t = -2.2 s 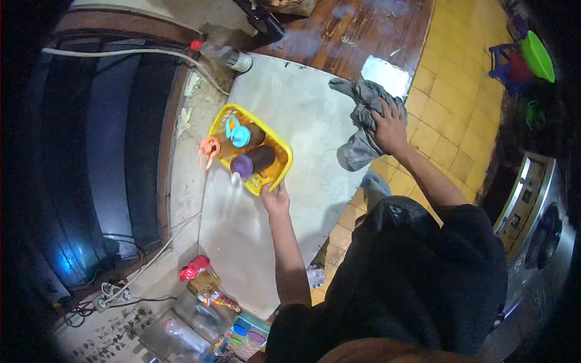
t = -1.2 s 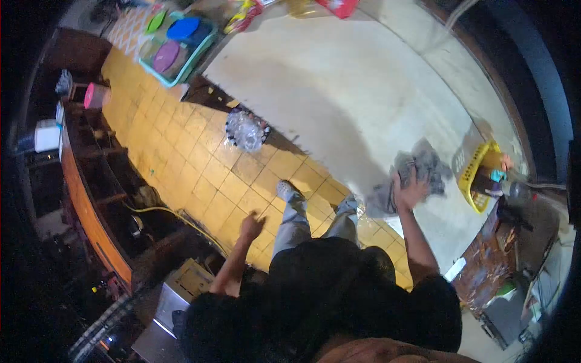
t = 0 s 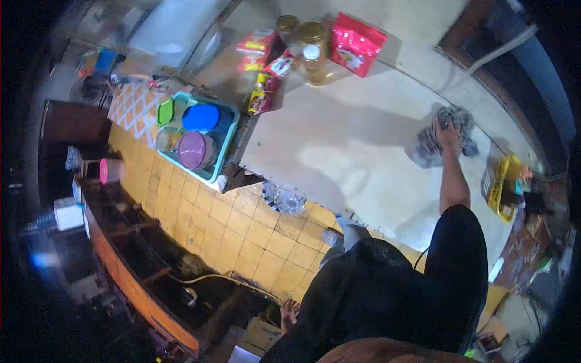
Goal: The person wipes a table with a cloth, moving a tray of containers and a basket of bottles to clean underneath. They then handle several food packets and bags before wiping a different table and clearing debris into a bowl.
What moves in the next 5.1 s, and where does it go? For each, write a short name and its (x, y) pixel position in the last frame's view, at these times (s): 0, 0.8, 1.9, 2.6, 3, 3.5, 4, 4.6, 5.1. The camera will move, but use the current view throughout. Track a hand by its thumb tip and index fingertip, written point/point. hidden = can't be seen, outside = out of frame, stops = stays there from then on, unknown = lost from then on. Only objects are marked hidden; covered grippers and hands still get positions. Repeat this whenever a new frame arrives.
grey cloth: (442, 138) (299, 128) (276, 191) (240, 234) (235, 235) (231, 264) (254, 303) (278, 338) (302, 344)
left hand: (289, 297)/(293, 295) (301, 304)/(300, 302) (296, 314)/(295, 312) (327, 294)/(329, 293) (330, 319)/(329, 316) (355, 315)/(356, 314) (343, 340)/(344, 336) (394, 257)/(392, 257) (390, 273)/(388, 272)
right hand: (439, 114)/(451, 111) (282, 109)/(285, 87) (258, 175)/(269, 162) (211, 230)/(205, 217) (209, 235)/(205, 227) (210, 272)/(211, 263) (243, 325)/(239, 320) (277, 348)/(269, 344) (304, 353)/(296, 352)

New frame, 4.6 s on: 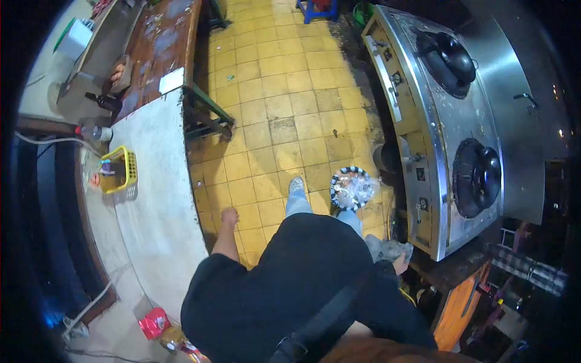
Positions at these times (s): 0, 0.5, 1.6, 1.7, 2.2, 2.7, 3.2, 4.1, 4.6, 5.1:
grey cloth: (389, 251) (388, 220) (368, 83) (364, 81) (356, 51) outside outside outside outside (159, 13)
small clear plastic scrap: hidden hidden hidden hidden hidden hidden hidden hidden outside (184, 14)
clump of plastic wrappers and vegetable scraps: hidden hidden hidden hidden outside outside outside outside outside (164, 21)
left hand: (236, 209)/(238, 211) (242, 216)/(244, 216) (254, 114)/(254, 116) (253, 112)/(252, 113) (251, 104)/(253, 105) (217, 65)/(218, 69) outside outside outside (181, 5)/(172, 12)
right hand: (401, 248)/(404, 252) (398, 212)/(404, 215) (369, 72)/(379, 76) (364, 73)/(372, 74) (350, 46)/(353, 45) outside outside outside outside (163, 13)/(157, 15)

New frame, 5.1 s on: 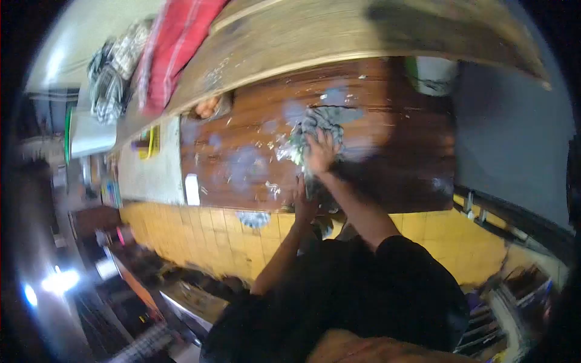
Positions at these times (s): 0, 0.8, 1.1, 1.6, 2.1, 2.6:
grey cloth: (322, 132) (284, 154) (269, 156) (248, 160) (243, 164) (210, 180)
small clear plastic scrap: (307, 186) (260, 196) (238, 213) (250, 217) (240, 223) (238, 219)
clump of plastic wrappers and vegetable scraps: (295, 150) (277, 156) (262, 158) (241, 161) (238, 168) (221, 197)
left hand: (316, 187)/(299, 172) (242, 210)/(237, 206) (220, 228)/(221, 227) (236, 228)/(235, 229) (228, 230)/(226, 229) (228, 222)/(229, 221)
right hand: (311, 146)/(313, 131) (274, 160)/(281, 140) unknown

